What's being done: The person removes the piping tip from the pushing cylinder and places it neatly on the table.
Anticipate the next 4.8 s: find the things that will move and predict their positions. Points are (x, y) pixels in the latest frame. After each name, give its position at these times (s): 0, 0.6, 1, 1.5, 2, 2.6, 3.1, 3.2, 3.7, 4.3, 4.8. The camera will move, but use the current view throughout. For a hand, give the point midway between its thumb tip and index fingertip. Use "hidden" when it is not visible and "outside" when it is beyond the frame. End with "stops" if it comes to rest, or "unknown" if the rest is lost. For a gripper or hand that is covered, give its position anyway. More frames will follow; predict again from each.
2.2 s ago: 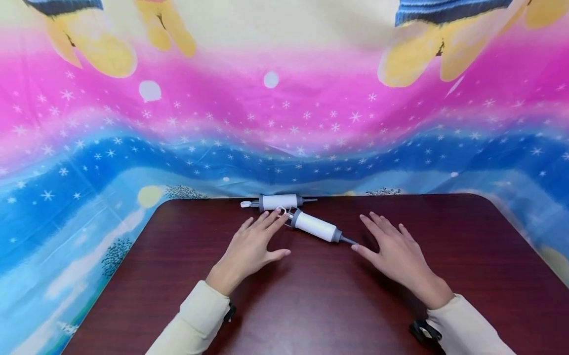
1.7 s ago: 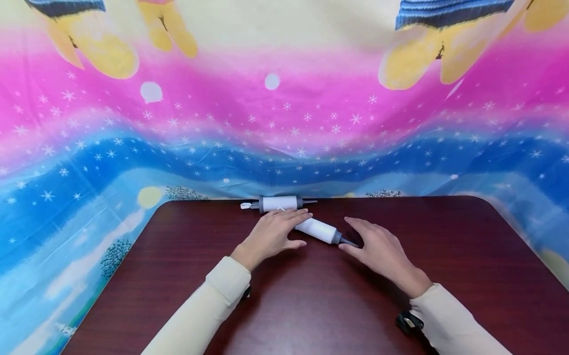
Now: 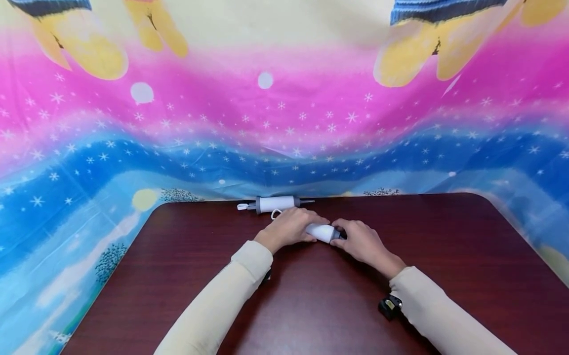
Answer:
white piping syringe cylinder: (311, 230) (308, 233) (303, 233) (298, 234) stops
left hand: (326, 233) (324, 236) (320, 236) (316, 237) stops

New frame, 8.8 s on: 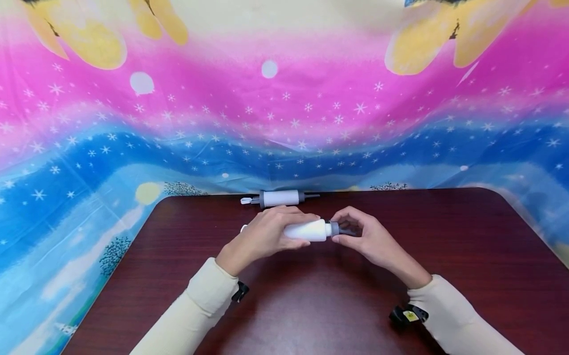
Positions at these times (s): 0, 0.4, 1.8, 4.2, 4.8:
white piping syringe cylinder: (297, 230) (294, 229) (253, 231) stops
left hand: (316, 233) (313, 231) (267, 230) stops

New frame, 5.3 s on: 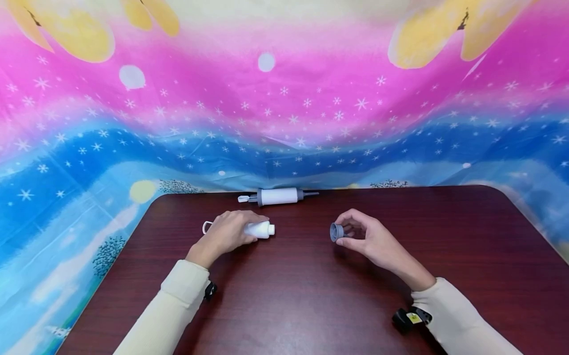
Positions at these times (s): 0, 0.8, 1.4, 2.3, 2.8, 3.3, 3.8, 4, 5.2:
gray screw ring: (336, 233) (337, 232) (334, 234) (330, 238) (329, 237) (324, 233) stops
long gray piping tip: (349, 232) (349, 232) (345, 234) (340, 237) (340, 236) (335, 236) stops
left hand: (265, 229) (267, 229) (304, 235) (333, 240) (331, 238) (328, 235) stops

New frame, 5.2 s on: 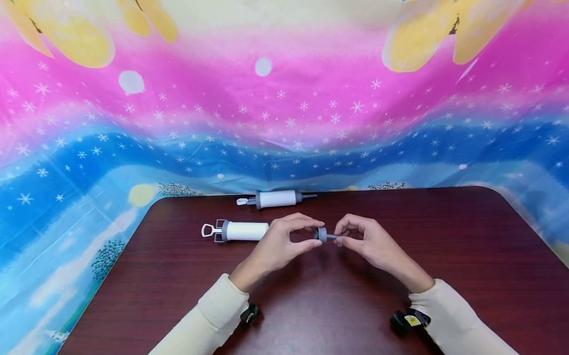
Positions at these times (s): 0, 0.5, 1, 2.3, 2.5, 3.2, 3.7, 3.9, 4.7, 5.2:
gray screw ring: (322, 234) (322, 235) (324, 236) (325, 233) (325, 233) (328, 233) (332, 231) (335, 231) (344, 227) (350, 228)
long gray piping tip: (332, 237) (331, 239) (331, 239) (317, 235) (318, 235) (319, 235) (321, 234) (321, 233) (320, 234) (324, 234)
right hand: (338, 239) (337, 240) (337, 241) (330, 236) (330, 236) (331, 237) (335, 234) (337, 233) (349, 229) (356, 227)

